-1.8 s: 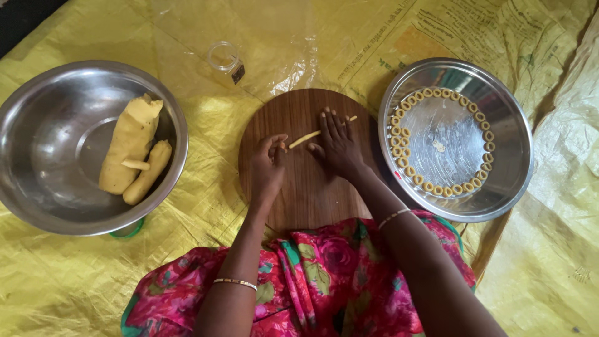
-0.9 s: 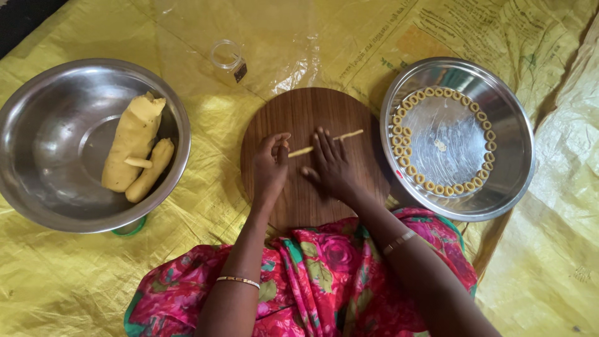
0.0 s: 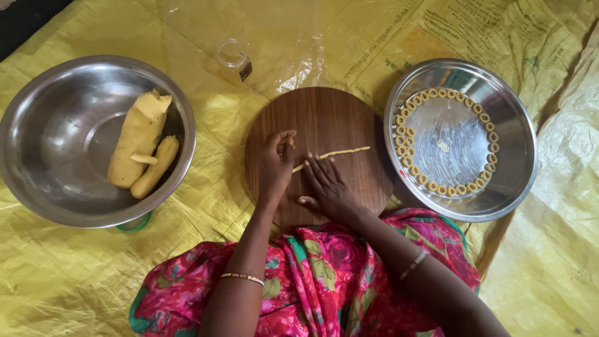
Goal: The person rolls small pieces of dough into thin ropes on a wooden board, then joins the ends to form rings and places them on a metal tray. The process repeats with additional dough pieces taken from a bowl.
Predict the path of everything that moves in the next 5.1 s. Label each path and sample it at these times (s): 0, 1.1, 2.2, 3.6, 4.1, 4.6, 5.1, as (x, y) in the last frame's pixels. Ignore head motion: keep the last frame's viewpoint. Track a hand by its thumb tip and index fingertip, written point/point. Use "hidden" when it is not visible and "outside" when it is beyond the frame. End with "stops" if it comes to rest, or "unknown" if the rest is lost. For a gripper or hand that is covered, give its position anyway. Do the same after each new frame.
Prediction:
thin yellow dough rope: (328, 154) (324, 156) (319, 145) (322, 158) (324, 160) (321, 145) (317, 135)
left hand: (291, 143)/(293, 133) (281, 141)/(282, 127) (267, 136)/(268, 123) (283, 155)/(288, 145) (282, 160)/(284, 150) (272, 160)/(278, 147) (283, 164)/(282, 149)
right hand: (301, 199)/(309, 160) (279, 204)/(289, 165) (261, 187)/(265, 154) (360, 156)/(355, 147) (370, 146)/(369, 139) (371, 137)/(366, 121) (313, 151)/(324, 124)

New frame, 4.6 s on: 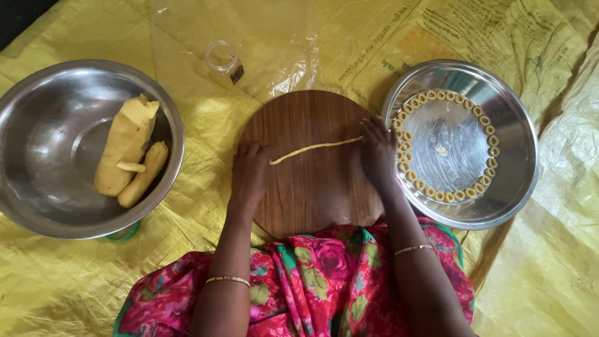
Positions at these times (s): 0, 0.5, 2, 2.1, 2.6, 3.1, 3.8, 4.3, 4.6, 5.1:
thin yellow dough rope: (315, 146) (311, 136) (314, 159) (314, 158) (316, 158) (311, 147) (312, 154) (312, 158) stops
left hand: (265, 162)/(272, 148) (275, 166)/(274, 152) (269, 161)/(267, 153) (269, 161)/(266, 151) (268, 160)/(265, 149) (254, 162)/(253, 141) (252, 161)/(253, 141) (249, 161)/(251, 140) stops
right hand: (367, 137)/(361, 122) (308, 152)/(319, 125) (298, 196)/(308, 162) (296, 198)/(307, 162) (280, 197)/(293, 161) (271, 179)/(286, 142) (260, 183)/(271, 146) (249, 192)/(257, 156) (256, 212)/(263, 175) (257, 200)/(255, 170)

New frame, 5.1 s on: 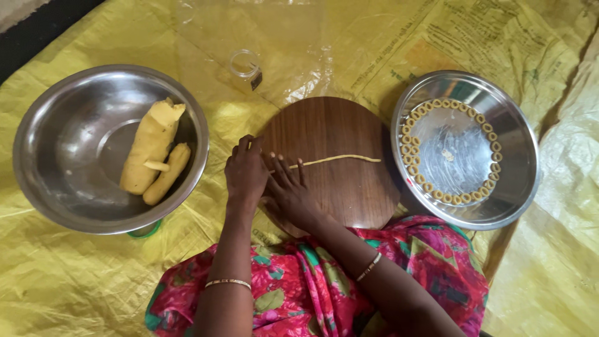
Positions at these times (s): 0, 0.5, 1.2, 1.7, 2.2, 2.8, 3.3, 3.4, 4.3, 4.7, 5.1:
round steel tray: (465, 150) (465, 150) (465, 150) (461, 150) (480, 146) stops
left hand: (258, 158)/(260, 138) (268, 155)/(268, 146) (267, 157)/(267, 146) (265, 160)/(266, 147) (266, 159)/(266, 149) (267, 160)/(267, 150) (268, 161)/(266, 149) (267, 160)/(267, 150) (267, 160)/(265, 151) (261, 159)/(264, 147) (250, 148)/(253, 133)
right hand: (265, 199)/(264, 169) (362, 169)/(367, 147) (350, 181)/(369, 150) (378, 172)/(388, 142) (367, 181)/(377, 156) (362, 182)/(373, 154) (391, 160)/(399, 142) (387, 165)/(394, 147) (361, 167)/(373, 143) (365, 167)/(370, 145) (266, 190)/(271, 156)

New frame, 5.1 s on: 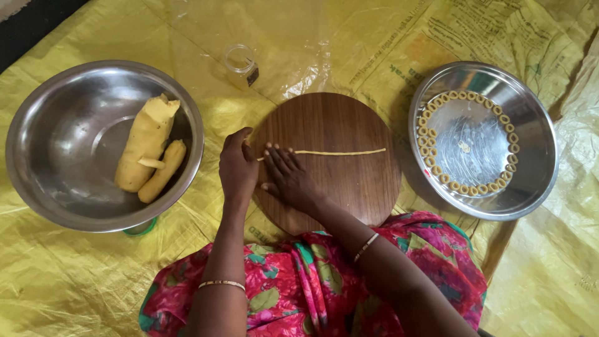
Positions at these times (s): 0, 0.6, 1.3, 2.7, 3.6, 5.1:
left hand: (246, 145)/(249, 129) (243, 142)/(244, 128) (247, 148)/(252, 141) (261, 155)/(262, 149) (270, 163)/(268, 157) (300, 154)/(304, 156)
right hand: (263, 187)/(268, 153) (259, 177)/(254, 166) (263, 159)/(264, 151) (355, 198)/(351, 170) (338, 186)/(340, 178) (317, 165)/(314, 160)

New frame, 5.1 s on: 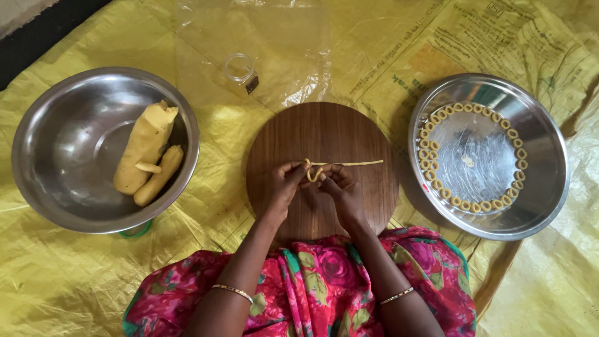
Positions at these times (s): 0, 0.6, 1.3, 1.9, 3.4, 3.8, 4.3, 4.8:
thin yellow dough rope: (323, 164) (324, 166) (326, 165) (327, 167) (333, 170) stops
left hand: (306, 164)/(310, 166) (310, 170)/(312, 174) (299, 184)/(303, 180) (292, 171)/(296, 165) (311, 176)/(312, 177) (305, 169)/(311, 173) (306, 171)/(304, 165) (304, 164)/(307, 164)
right hand: (323, 176)/(320, 171) (320, 181)/(319, 170) (313, 189)/(310, 172) (310, 188)/(309, 178) (324, 176)/(321, 168) (327, 175)/(323, 169) (329, 174)/(324, 166) (325, 176)/(320, 173)

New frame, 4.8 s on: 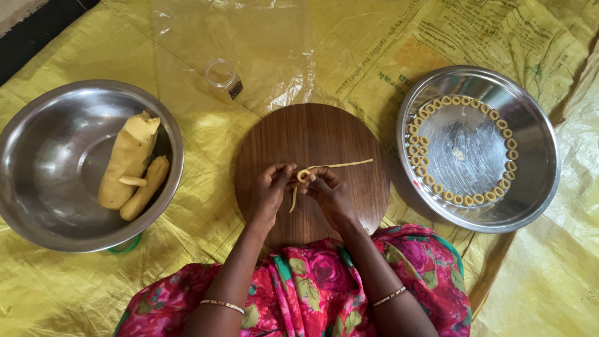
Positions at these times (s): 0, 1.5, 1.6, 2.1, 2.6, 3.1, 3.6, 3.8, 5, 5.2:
thin yellow dough rope: (323, 167) (330, 172) (330, 172) (330, 172) (330, 172) (323, 164) (317, 162) (314, 159) stops
small yellow dough ring: (303, 175) hidden hidden hidden hidden (426, 124) stops
left hand: (291, 166)/(294, 166) (304, 175)/(302, 162) (304, 177)/(302, 165) (305, 183)/(305, 172) (299, 181)/(298, 172) (298, 204)/(290, 193) (273, 179)/(271, 170) (269, 173)/(269, 163) (263, 157)/(262, 149) (262, 156)/(261, 148)
right hand: (312, 177)/(308, 174) (416, 123)/(421, 120) (436, 125)/(441, 122) (440, 138)/(441, 137) (438, 138)/(440, 134) (360, 161)/(358, 148) (369, 153)/(366, 146) (368, 151)/(361, 143) (289, 194)/(292, 165) (278, 192)/(280, 163)

